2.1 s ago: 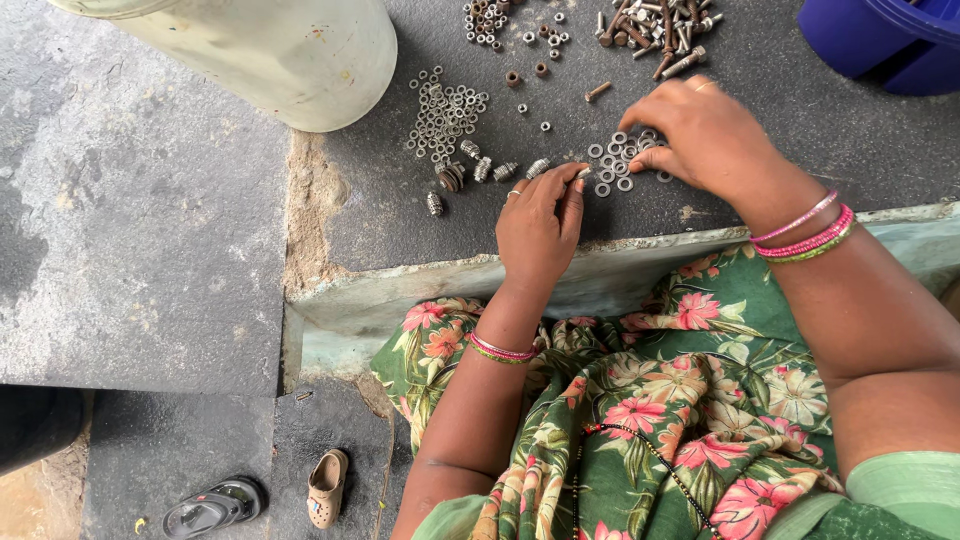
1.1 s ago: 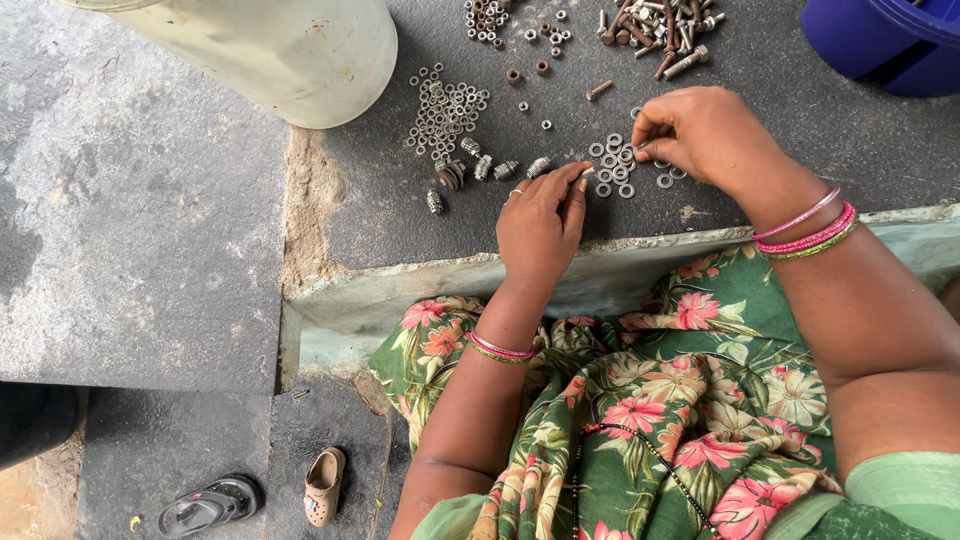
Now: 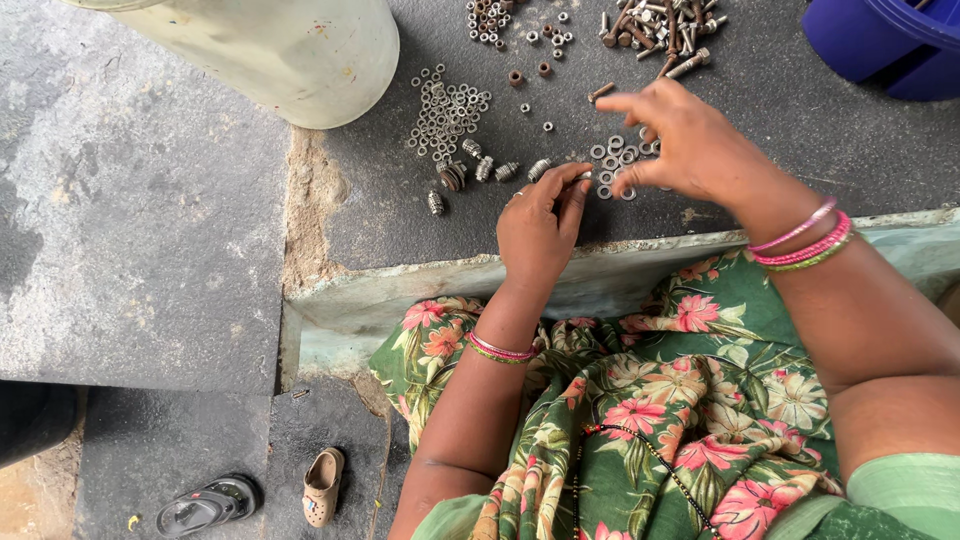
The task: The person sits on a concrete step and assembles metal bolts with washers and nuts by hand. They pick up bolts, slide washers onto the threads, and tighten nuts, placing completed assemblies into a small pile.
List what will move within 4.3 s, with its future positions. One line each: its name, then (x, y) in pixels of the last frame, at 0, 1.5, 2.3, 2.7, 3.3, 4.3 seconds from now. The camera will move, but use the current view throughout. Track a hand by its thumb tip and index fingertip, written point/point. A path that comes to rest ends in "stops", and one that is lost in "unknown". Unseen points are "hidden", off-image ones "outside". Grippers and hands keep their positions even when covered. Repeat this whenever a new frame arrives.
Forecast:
flat steel washer: hidden hidden hidden hidden (619, 163) (595, 176)
right hand: (615, 193)/(607, 112) (632, 175)/(621, 153) (631, 174)/(622, 152) (635, 173)/(623, 153) (643, 166)/(624, 159) (609, 177)/(596, 165)

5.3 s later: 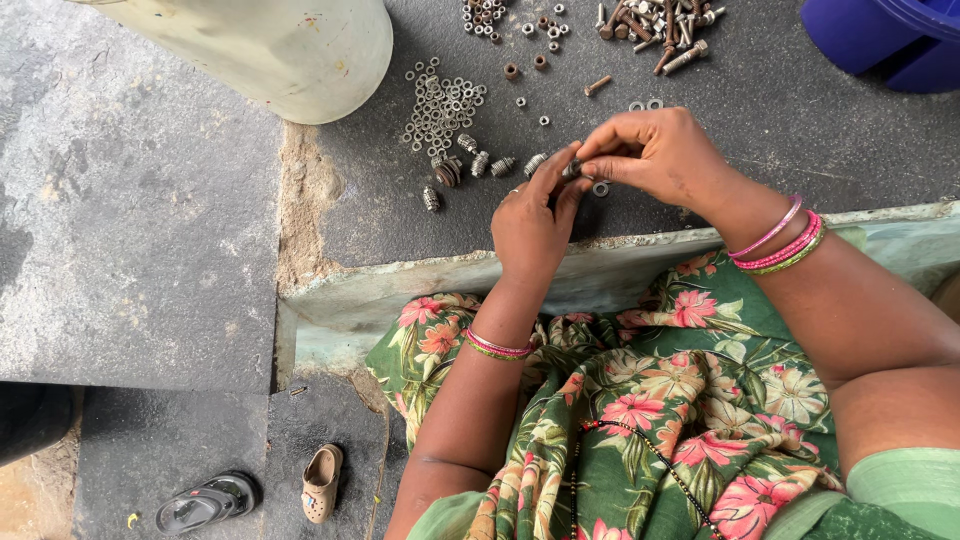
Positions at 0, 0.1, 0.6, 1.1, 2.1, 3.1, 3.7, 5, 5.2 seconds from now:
small steel hex nut: (545, 120) (545, 120) (545, 120) (545, 120) (545, 120) (545, 120) hidden (579, 168) (576, 175)
right hand: (592, 168)/(585, 152) (594, 158)/(589, 141) (638, 176)/(625, 125) (615, 171)/(619, 145) (627, 170)/(622, 133) (593, 176)/(600, 155) (565, 146)/(546, 118) (593, 176)/(579, 159) (591, 181)/(578, 172)

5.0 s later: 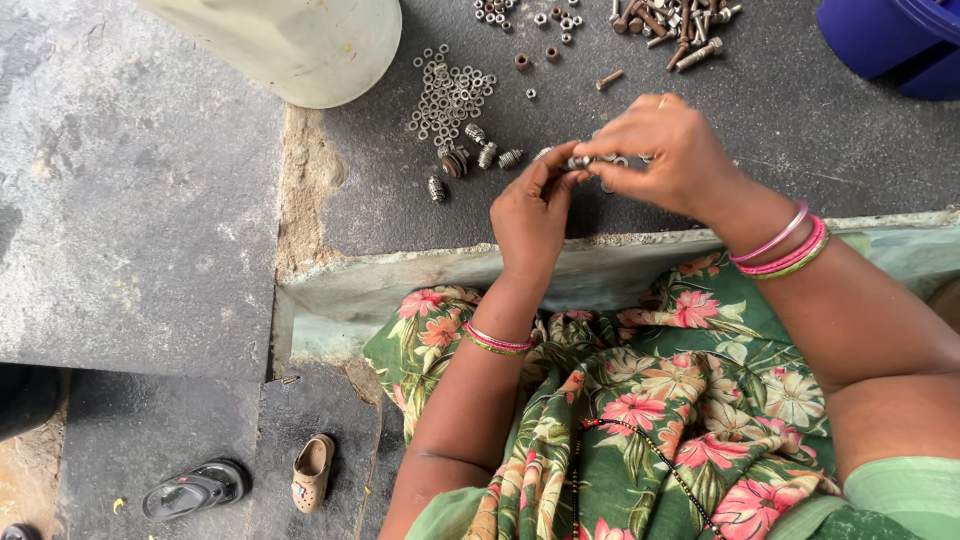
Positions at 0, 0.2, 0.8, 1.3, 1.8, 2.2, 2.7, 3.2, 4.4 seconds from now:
steel bolt stacked with washers: (576, 162) (576, 167) (576, 165) (570, 167) (571, 164) (555, 157) (554, 159) (576, 164) hidden
small steel hex nut: (586, 160) (583, 167) hidden hidden (582, 162) (558, 153) (556, 154) (584, 159) hidden
left hand: (577, 172)/(568, 144) (578, 174)/(574, 144) (581, 174)/(573, 145) (574, 174)/(568, 147) (571, 172)/(562, 146) (563, 167)/(553, 143) (564, 168)/(552, 144) (575, 177)/(569, 146) (549, 164)/(537, 145)
right hand: (600, 168)/(587, 151) (597, 174)/(585, 165) (585, 182)/(621, 163) (590, 180)/(589, 152) (591, 170)/(593, 153) (611, 166)/(587, 156) (610, 173)/(580, 159) (588, 163)/(597, 149) (709, 44)/(710, 19)

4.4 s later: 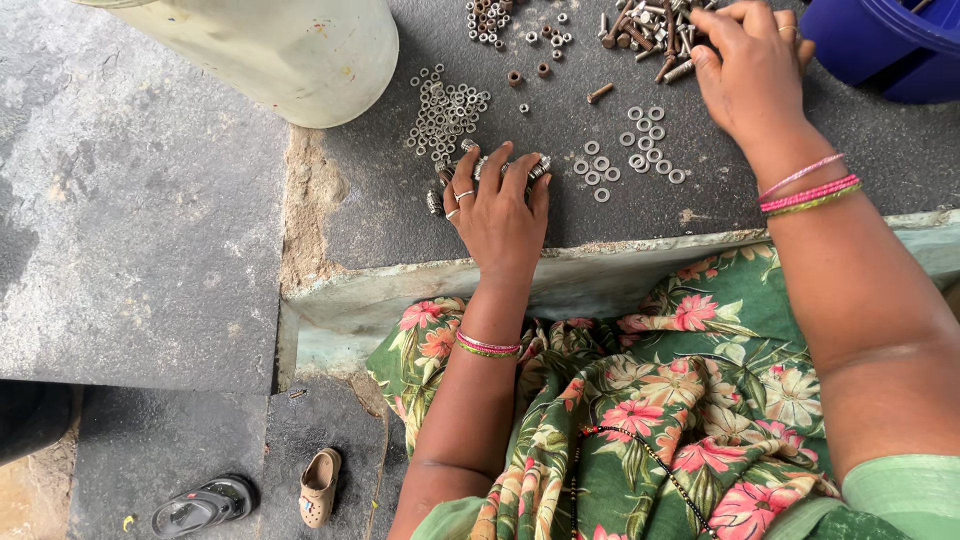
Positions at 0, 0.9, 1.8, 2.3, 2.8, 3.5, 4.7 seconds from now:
flat steel washer: hidden hidden hidden hidden (626, 164) (614, 188) hidden
left hand: (545, 176)/(532, 159) (578, 183)/(574, 174) (559, 179)/(561, 151) (581, 193)/(588, 176) (592, 197)/(591, 192) (596, 201)/(583, 182) (597, 206)/(593, 170)
right hand: (698, 58)/(698, 34) (592, 170)/(585, 156) (619, 178)/(612, 166) (647, 169)/(643, 132) (625, 175)/(626, 145) (617, 201)/(627, 187) (608, 208)/(601, 192)

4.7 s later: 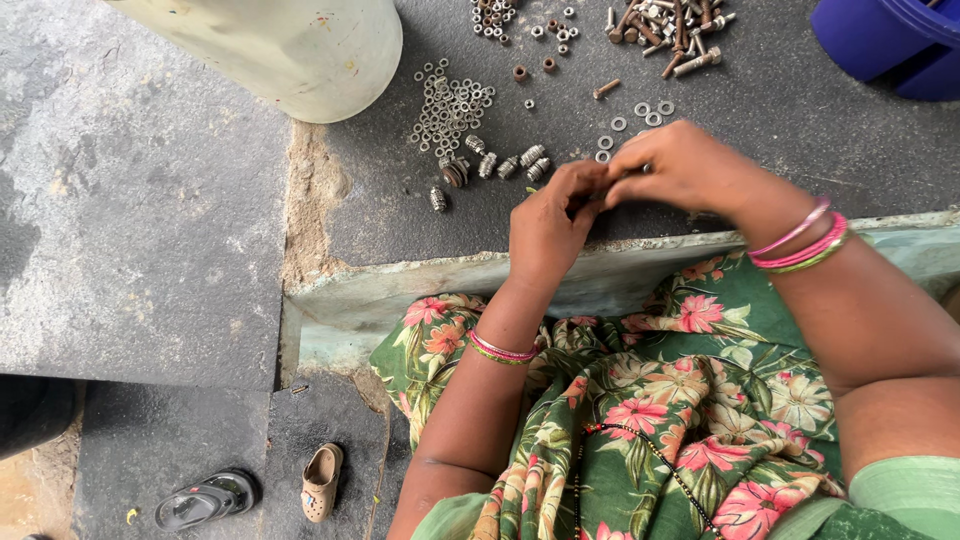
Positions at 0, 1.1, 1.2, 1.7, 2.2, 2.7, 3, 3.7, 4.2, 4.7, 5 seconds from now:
flat steel washer: hidden hidden hidden hidden hidden (664, 164) (662, 157) (652, 158) (611, 198) hidden hidden
flat steel washer: hidden hidden hidden hidden hidden (640, 164) (640, 164) (640, 164) (641, 166) (643, 168) (623, 193)
left hand: (603, 201)/(600, 164) (603, 202)/(602, 183) (602, 200)/(600, 182) (605, 206)/(605, 174) (605, 210)/(596, 165) (615, 212)/(614, 193) (613, 211)/(612, 191) (615, 211)/(611, 192) (615, 210)/(607, 182) (618, 214)/(613, 189) (618, 212)/(612, 191)
right hand: (614, 202)/(607, 187) (632, 177)/(634, 152) (631, 176)/(633, 142) (628, 191)/(636, 170) (606, 205)/(610, 185) (664, 170)/(667, 126) (664, 167)/(671, 142) (655, 169)/(665, 150) (622, 177)/(623, 152) (644, 178)/(648, 154) (634, 194)/(638, 183)

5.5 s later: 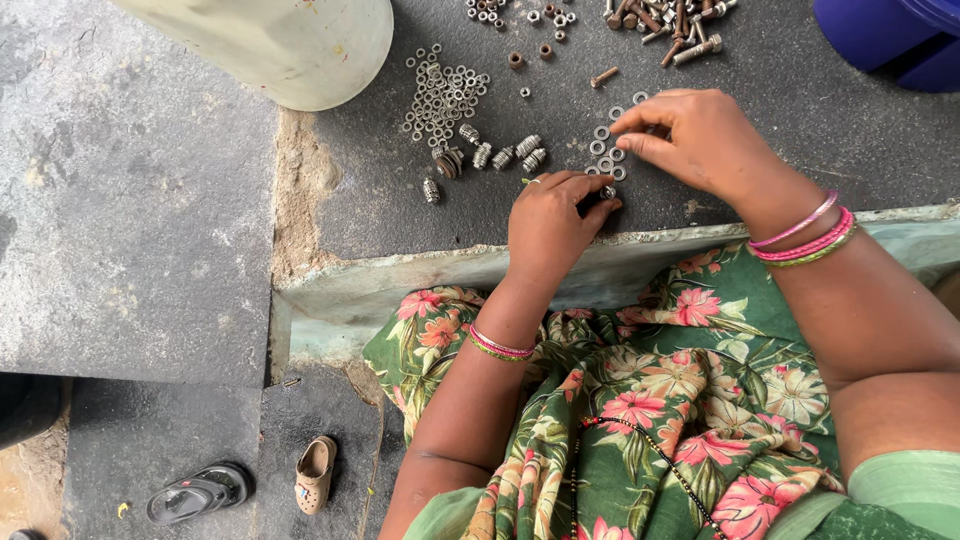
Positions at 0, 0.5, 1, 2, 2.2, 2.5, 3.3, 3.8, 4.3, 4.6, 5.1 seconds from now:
flat steel washer: (617, 153) (613, 180) hidden hidden hidden hidden hidden hidden hidden hidden hidden
flat steel washer: (651, 118) (651, 118) (651, 118) (651, 118) (651, 118) (651, 118) (655, 119) (638, 146) (608, 187) hidden hidden
right hand: (621, 144)/(617, 125) (622, 187)/(619, 177) (611, 195)/(614, 175) (622, 181)/(619, 171) (613, 188)/(616, 176) (668, 101)/(663, 86) (663, 127)/(665, 100) (645, 155)/(647, 141) (612, 150)/(614, 139) (602, 174)/(599, 161) (659, 174)/(646, 128)

